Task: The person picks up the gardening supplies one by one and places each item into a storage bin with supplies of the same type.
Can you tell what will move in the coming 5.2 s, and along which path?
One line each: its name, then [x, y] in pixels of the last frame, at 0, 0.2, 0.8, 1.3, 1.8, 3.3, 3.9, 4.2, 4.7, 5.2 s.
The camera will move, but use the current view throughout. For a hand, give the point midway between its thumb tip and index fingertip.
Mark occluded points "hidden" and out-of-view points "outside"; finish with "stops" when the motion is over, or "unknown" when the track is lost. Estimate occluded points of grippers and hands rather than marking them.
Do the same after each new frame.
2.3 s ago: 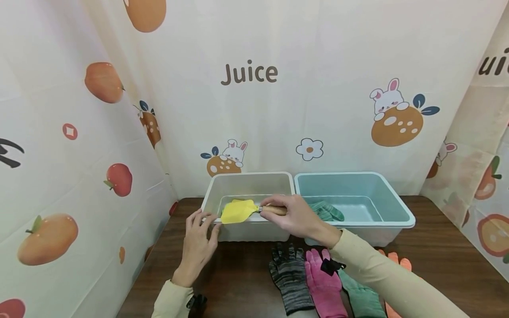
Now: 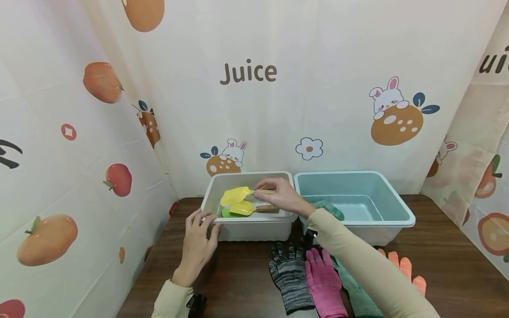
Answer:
yellow trowel with wooden handle: [246, 193] [245, 196] [246, 200] [252, 208] stops
right hand: [253, 194] [252, 197] [251, 200] [254, 197] [254, 195] [271, 199] [274, 203] [277, 205] [284, 208] [294, 210]

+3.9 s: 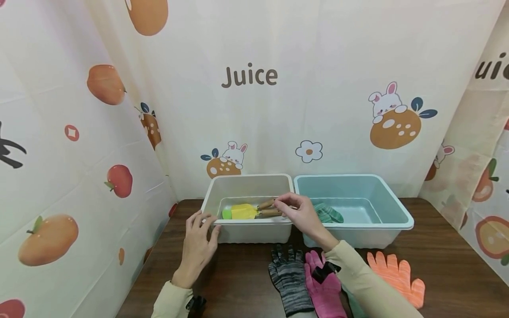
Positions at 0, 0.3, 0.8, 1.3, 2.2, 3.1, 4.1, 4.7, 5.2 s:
left hand: [217, 225] [217, 225] [217, 225] [218, 225] [217, 225] [219, 225] [223, 226] [229, 230] [237, 236]
right hand: [274, 205] [277, 207] [284, 210] [294, 212] [317, 215] [346, 220] [364, 222] [383, 221] [387, 226]

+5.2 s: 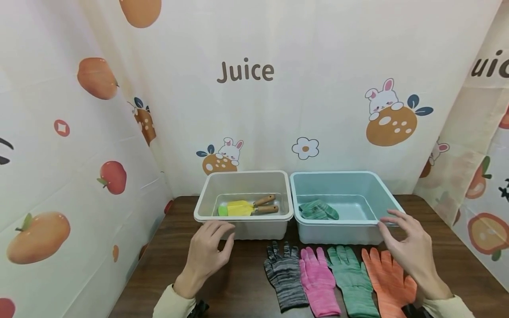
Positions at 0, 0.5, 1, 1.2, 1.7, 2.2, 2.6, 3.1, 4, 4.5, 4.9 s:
left hand: [233, 233] [240, 239] [247, 244] [249, 245] [254, 249] [261, 258] [268, 264] [275, 272] [284, 285] stops

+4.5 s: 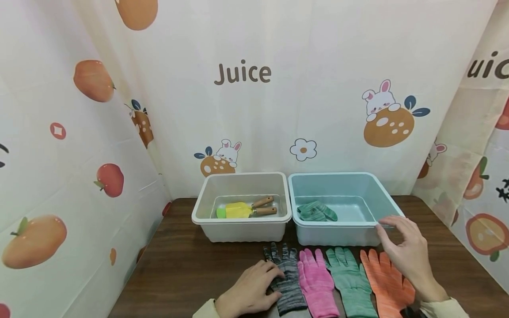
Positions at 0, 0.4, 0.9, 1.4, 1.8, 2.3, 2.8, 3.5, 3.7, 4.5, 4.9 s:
gray and black striped glove: [285, 279] [286, 279] [285, 280] [283, 281] [282, 281] [283, 278] [283, 277] [287, 274] [289, 274] [293, 269] [296, 263]
left hand: [284, 290] [284, 289] [283, 292] [282, 292] [281, 289] [281, 285] [282, 284] [284, 278] [285, 277] [291, 271] [291, 264]

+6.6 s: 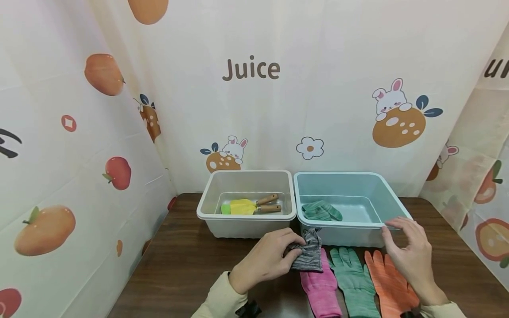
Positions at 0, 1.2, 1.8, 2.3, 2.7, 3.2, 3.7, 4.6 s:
gray and black striped glove: [309, 251] [313, 244] [313, 241] [312, 236] [312, 230] [316, 224] [320, 223] [332, 209]
left hand: [304, 251] [307, 243] [308, 240] [308, 234] [307, 227] [310, 223] [315, 220] [325, 208]

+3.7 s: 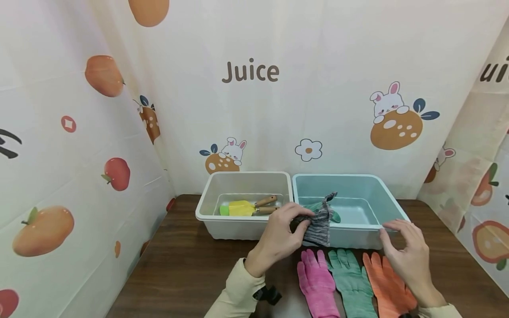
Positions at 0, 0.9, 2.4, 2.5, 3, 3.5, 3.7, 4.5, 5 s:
gray and black striped glove: [318, 224] [330, 210] [336, 202] [336, 201] [333, 201] [334, 202] [334, 204] [313, 209] [313, 209]
left hand: [313, 221] [323, 209] [330, 201] [329, 201] [328, 202] [328, 203] [329, 204] [325, 206] [324, 208]

